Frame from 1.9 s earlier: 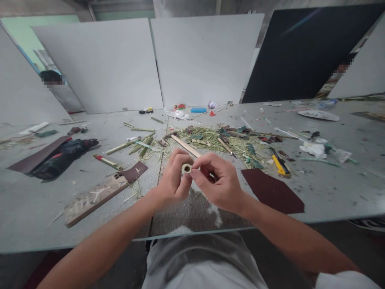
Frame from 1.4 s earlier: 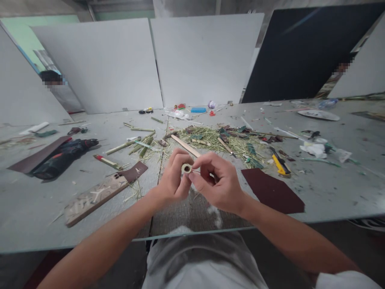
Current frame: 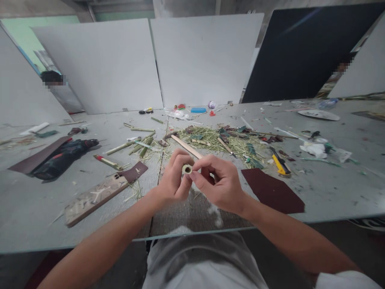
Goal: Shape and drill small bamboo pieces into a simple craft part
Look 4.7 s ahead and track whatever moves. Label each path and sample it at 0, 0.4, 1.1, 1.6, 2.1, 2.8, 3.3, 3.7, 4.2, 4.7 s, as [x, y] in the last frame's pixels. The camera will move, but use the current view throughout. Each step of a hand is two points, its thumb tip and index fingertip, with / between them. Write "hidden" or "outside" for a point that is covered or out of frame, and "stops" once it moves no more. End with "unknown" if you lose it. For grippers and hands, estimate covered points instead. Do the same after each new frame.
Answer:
hollow green bamboo tube with holes: [187, 169] [188, 169] [188, 169] [188, 169] [190, 166] [189, 166] [190, 167] [190, 162] [191, 157] [194, 190]
thin red cord: hidden hidden hidden hidden hidden [209, 197] [210, 198] [212, 195] [214, 187] [212, 184]
left hand: [193, 177]/[194, 169] [193, 176]/[194, 168] [193, 176]/[194, 168] [194, 176]/[195, 168] [191, 171]/[196, 164] [188, 172]/[192, 164] [189, 171]/[192, 164] [189, 167]/[193, 162] [194, 163]/[192, 161] [197, 165]/[195, 166]
right hand: [192, 173]/[196, 175] [194, 173]/[196, 175] [193, 173]/[197, 175] [194, 174]/[197, 175] [193, 171]/[196, 170] [195, 169]/[197, 168] [196, 170]/[198, 169] [195, 165]/[196, 165] [200, 159]/[198, 156] [198, 157]/[203, 158]

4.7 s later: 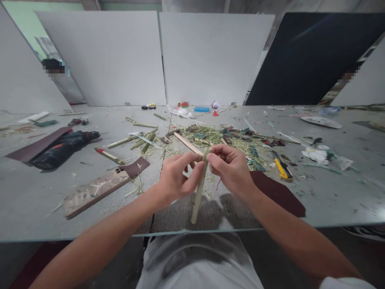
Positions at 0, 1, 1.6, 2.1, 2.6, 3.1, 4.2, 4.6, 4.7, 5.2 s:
hollow green bamboo tube with holes: [200, 188] [203, 162] [204, 167] stops
thin red cord: [218, 184] hidden hidden hidden hidden [219, 195] stops
left hand: [205, 163]/[202, 164] [202, 168]/[209, 162] [202, 174]/[209, 165] [203, 174]/[210, 165] stops
right hand: [205, 155]/[209, 157] [206, 167]/[207, 164] [209, 171]/[212, 171] stops

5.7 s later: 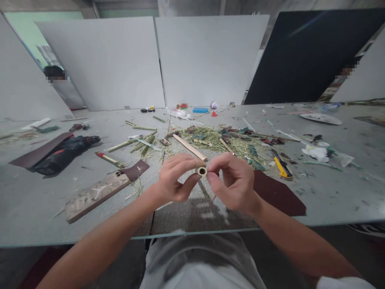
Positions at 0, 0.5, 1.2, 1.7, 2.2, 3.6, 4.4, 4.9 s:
hollow green bamboo tube with holes: [202, 171] [202, 171] [202, 171] [200, 167] [188, 173] [177, 176] [145, 146] [165, 170]
thin red cord: [214, 197] [210, 193] [209, 194] [204, 185] [197, 181] [191, 174] hidden hidden
left hand: [200, 176]/[207, 169] [201, 177]/[207, 169] [201, 177]/[207, 170] [202, 176]/[202, 168] [205, 167]/[197, 161] [194, 156]/[187, 154] [152, 124]/[144, 128] [183, 154]/[177, 156]
right hand: [207, 174]/[210, 175] [208, 176]/[211, 174] [207, 174]/[210, 175] [206, 167]/[207, 168] [203, 160]/[203, 155] [202, 164]/[195, 155] [247, 141]/[244, 141] [232, 147]/[234, 149]

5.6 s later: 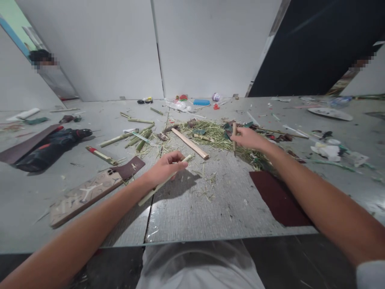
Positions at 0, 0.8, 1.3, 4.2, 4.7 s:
hollow green bamboo tube with holes: [165, 180] [165, 178] [167, 182] [141, 196] [170, 187]
wooden-handled carving tool: [234, 132] [227, 147] [233, 153] [213, 142] [213, 142]
left hand: [190, 163]/[182, 165] [186, 157]/[178, 160] [188, 158]/[179, 162] [165, 158]/[158, 169] [195, 159]/[184, 163]
right hand: [231, 139]/[236, 141] [221, 149]/[213, 145] [226, 154]/[215, 150] [157, 141]/[145, 134] [224, 155]/[224, 154]

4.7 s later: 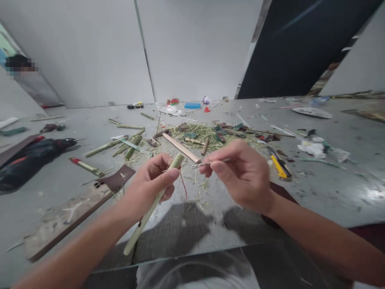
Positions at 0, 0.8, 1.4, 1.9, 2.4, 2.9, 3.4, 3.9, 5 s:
hollow green bamboo tube with holes: [154, 204] [155, 209] [155, 209] [158, 208] [161, 202] [151, 197] [163, 188] [167, 185] [178, 192]
thin red cord: [183, 185] [176, 198] [174, 199] hidden hidden hidden [176, 190] [183, 193] [181, 215]
thin metal drill bit: [214, 163] [200, 176] [195, 177] [201, 175] [193, 181] [208, 159] [197, 163] [192, 169] [192, 199]
left hand: [181, 170]/[171, 174] [185, 179]/[171, 180] [186, 178]/[172, 181] [190, 181]/[176, 183] [188, 176]/[176, 180] [178, 169]/[167, 173] [168, 167]/[179, 171] [171, 170]/[185, 175] [174, 191]/[189, 197]
right hand: [210, 165]/[211, 164] [207, 182]/[202, 185] [203, 186]/[200, 198] [201, 179]/[205, 183] [199, 190]/[194, 201] [215, 165]/[222, 164] [204, 170]/[198, 164] [203, 176]/[194, 173] [202, 208]/[190, 210]

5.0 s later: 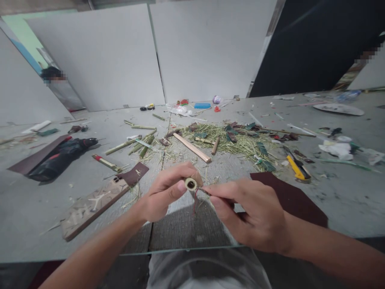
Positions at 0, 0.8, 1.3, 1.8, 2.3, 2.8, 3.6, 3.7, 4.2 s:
hollow green bamboo tube with holes: [192, 185] [187, 179] [190, 171] [189, 154] [188, 155] [181, 155] [177, 157] [174, 156] [191, 164]
thin red cord: [196, 205] [196, 189] [199, 185] [202, 176] [196, 174] [195, 170] [194, 164] [186, 161] [204, 178]
thin metal drill bit: [206, 191] [205, 175] [206, 172] [209, 165] hidden hidden hidden hidden hidden
left hand: [189, 183]/[202, 190] [186, 172]/[189, 168] [190, 166]/[191, 161] [197, 157]/[188, 153] [191, 160]/[186, 157] [183, 156]/[176, 153] [189, 153]/[186, 156] [187, 151]/[182, 155] [203, 167]/[204, 159]
right hand: [214, 199]/[204, 201] [207, 176]/[204, 180] [210, 177]/[204, 175] [211, 173]/[207, 172] [201, 171]/[199, 170] [201, 174]/[200, 175] [205, 164]/[208, 168] [206, 163]/[208, 167] [201, 163]/[203, 168]

